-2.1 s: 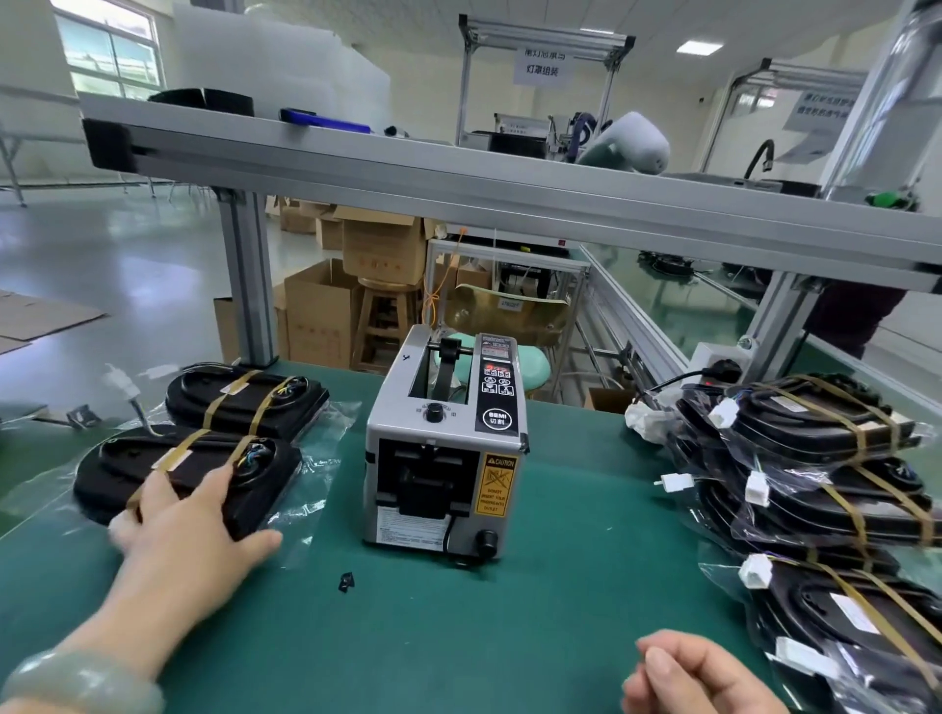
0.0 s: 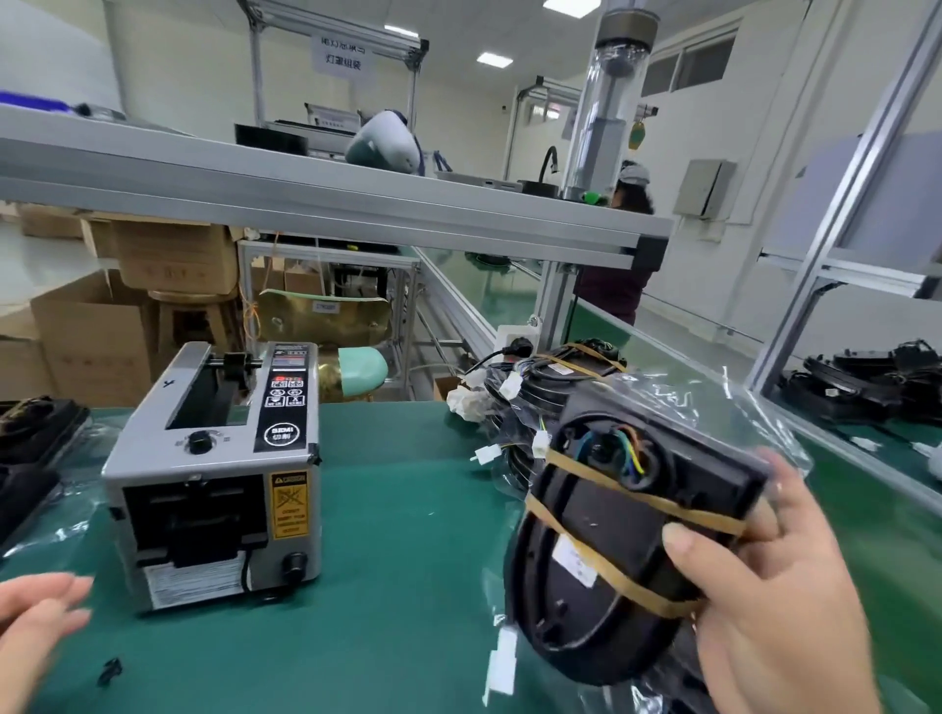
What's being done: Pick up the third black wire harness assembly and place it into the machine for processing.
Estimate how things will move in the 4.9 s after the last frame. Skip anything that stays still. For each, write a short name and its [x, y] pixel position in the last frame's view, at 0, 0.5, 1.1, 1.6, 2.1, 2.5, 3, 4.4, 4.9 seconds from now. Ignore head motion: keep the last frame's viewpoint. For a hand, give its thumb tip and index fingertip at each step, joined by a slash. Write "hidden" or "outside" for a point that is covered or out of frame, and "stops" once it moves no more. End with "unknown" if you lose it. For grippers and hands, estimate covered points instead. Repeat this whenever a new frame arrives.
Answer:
black wire harness assembly with rubber bands: hidden [368, 592] [349, 606] [402, 562] [398, 569] [396, 574] [402, 569] [388, 581] [395, 575]

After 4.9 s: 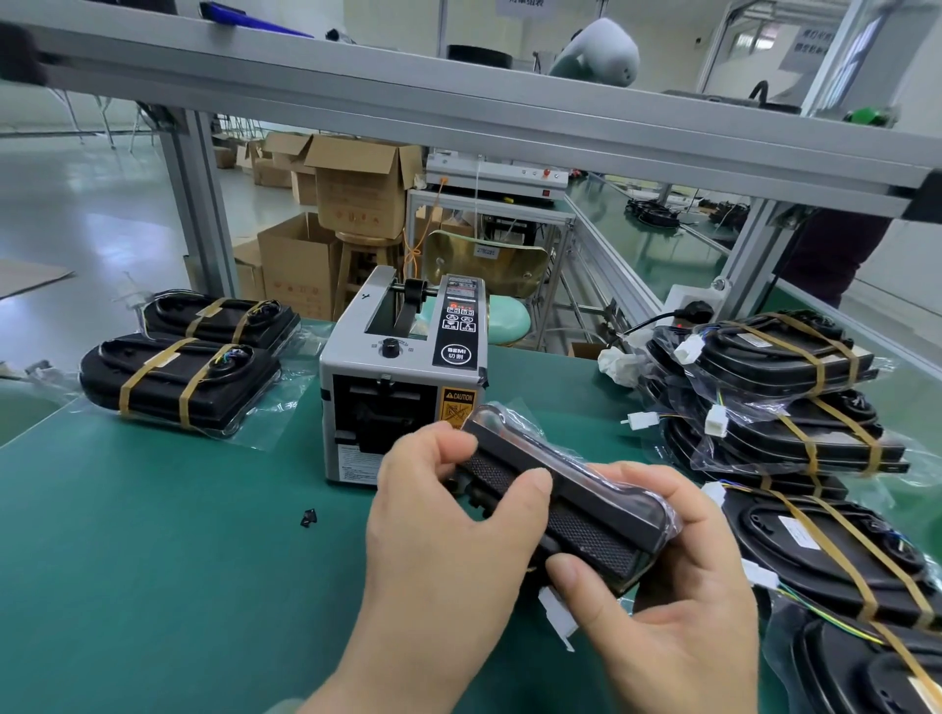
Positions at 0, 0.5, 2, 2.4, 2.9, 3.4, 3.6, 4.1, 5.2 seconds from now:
black wire harness assembly with rubber bands: [567, 504] [575, 501] [535, 550] [532, 545] [531, 551] [529, 552] [524, 556] stops
left hand: [552, 473]/[483, 435] [561, 447]/[533, 363] [521, 459]/[505, 482] [385, 423]/[382, 435] [383, 396]/[385, 412] [399, 440]/[394, 464] [431, 475]/[425, 511] [443, 490]/[462, 509] [450, 488]/[459, 523]
right hand: [540, 579]/[603, 476] [559, 574]/[616, 475] [518, 642]/[525, 513] [517, 634]/[527, 513] [516, 641]/[526, 518] [506, 672]/[527, 528] [503, 681]/[524, 534] [493, 678]/[521, 542] [495, 670]/[525, 537]

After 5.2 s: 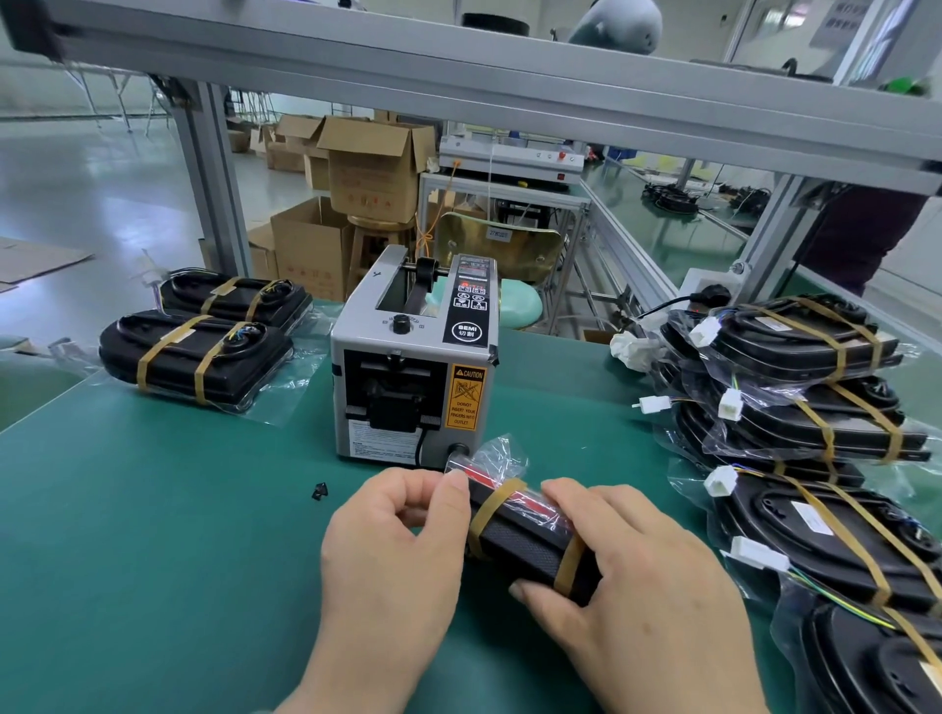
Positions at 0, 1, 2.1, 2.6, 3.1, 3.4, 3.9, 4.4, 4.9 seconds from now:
black wire harness assembly with rubber bands: [527, 530] [526, 527] [524, 514] [530, 526] [533, 517] [548, 509] stops
left hand: [458, 462]/[467, 496] [437, 448]/[441, 446] [423, 472]/[442, 443] [422, 480]/[436, 442] [406, 424]/[425, 408] [383, 396]/[386, 411] [387, 376]/[390, 387] [386, 382]/[392, 395] [383, 386]/[394, 390]
right hand: [501, 640]/[533, 514] [504, 641]/[533, 515] [602, 543]/[594, 495] [545, 650]/[555, 463] [560, 621]/[557, 462] [566, 603]/[567, 494] [561, 612]/[562, 475] [561, 611]/[568, 468] [567, 612]/[562, 496]

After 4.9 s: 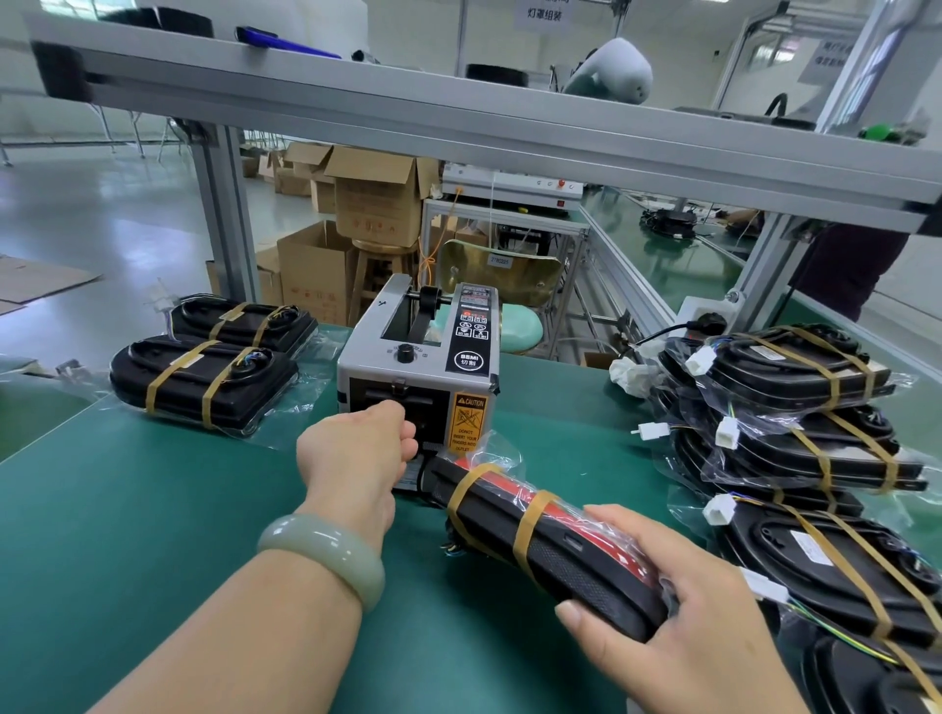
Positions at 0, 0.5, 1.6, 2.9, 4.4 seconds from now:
left hand: [387, 412]/[397, 416] [450, 457]/[454, 504] [519, 512]/[545, 531] [553, 544]/[475, 509] [489, 526]/[510, 497]
right hand: [566, 642]/[561, 524] [545, 638]/[592, 456] [519, 619]/[541, 504] [508, 602]/[538, 504] [538, 639]/[585, 443]

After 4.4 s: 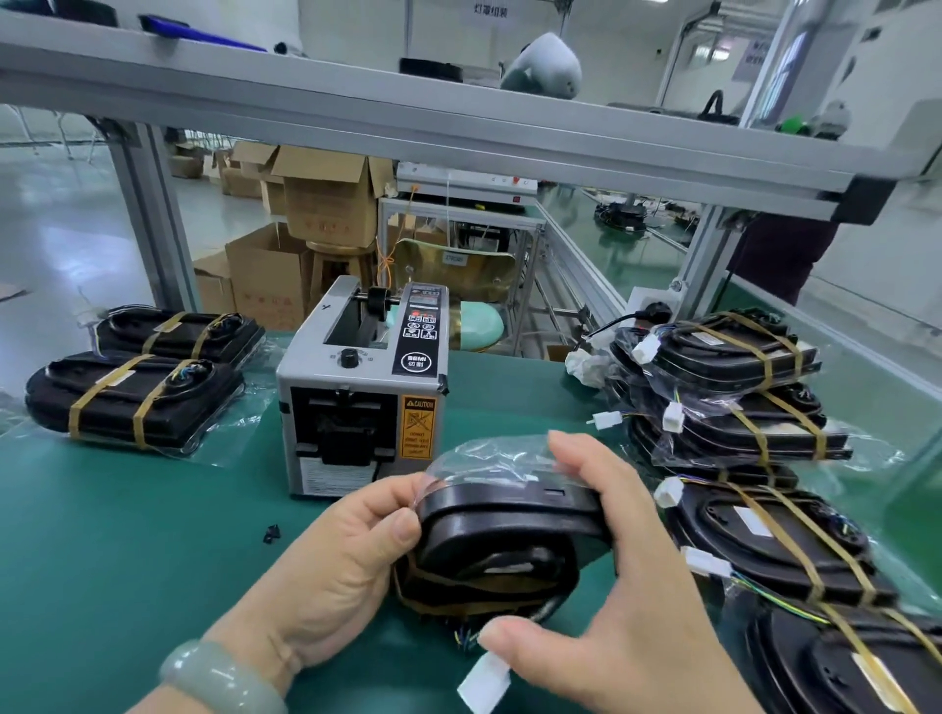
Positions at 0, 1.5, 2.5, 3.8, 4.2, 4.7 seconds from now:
black wire harness assembly with rubber bands: [503, 542] [531, 534] [511, 540] [495, 545] stops
left hand: [433, 532]/[462, 497] [334, 423]/[346, 428] [430, 508]/[451, 497] [459, 533]/[476, 520] [470, 518]/[478, 512] [474, 521]/[478, 510]
right hand: [484, 642]/[527, 439] [511, 572]/[562, 439] [468, 552]/[526, 463] [455, 552]/[516, 468] stops

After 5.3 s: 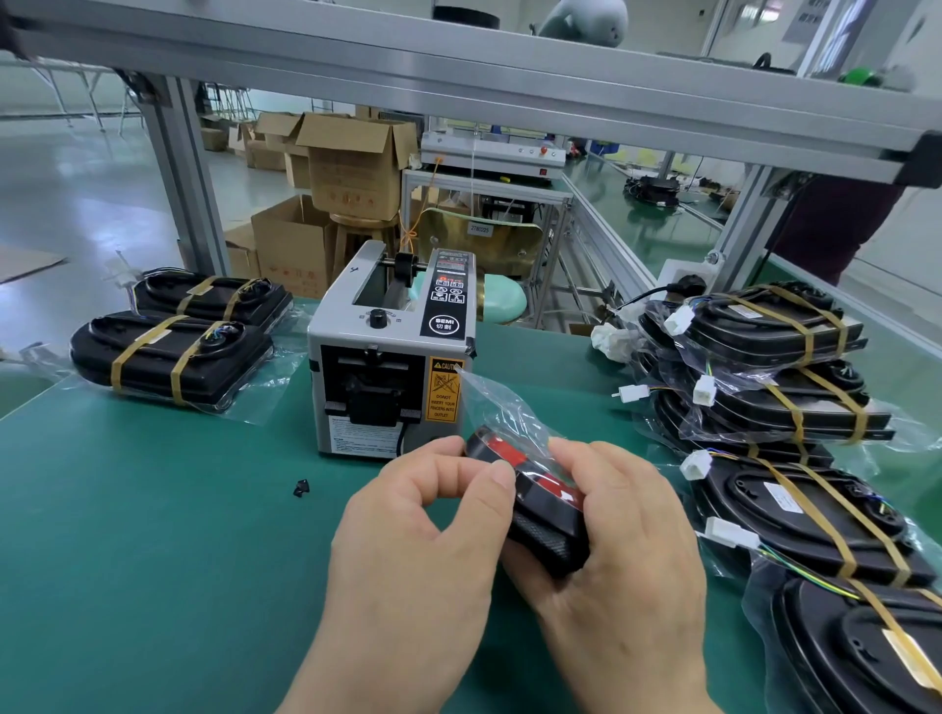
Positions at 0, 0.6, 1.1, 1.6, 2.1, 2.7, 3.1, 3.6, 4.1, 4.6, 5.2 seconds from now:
left hand: [511, 463]/[519, 471] [524, 482]/[509, 459] [525, 469]/[513, 477] [508, 473]/[521, 479] [511, 468]/[521, 475] [528, 463]/[511, 473] [558, 487]/[451, 430] [485, 438]/[466, 413] [492, 472]/[523, 431] [511, 457]/[515, 483] [499, 469]/[438, 518]
right hand: [491, 505]/[553, 426] [494, 511]/[549, 432] [487, 507]/[549, 432] [481, 506]/[551, 428] [481, 507]/[547, 433] [487, 507]/[549, 434] [480, 513]/[543, 434] [481, 510]/[548, 430] [484, 510]/[551, 432] [479, 521]/[544, 436] [474, 522]/[543, 437]

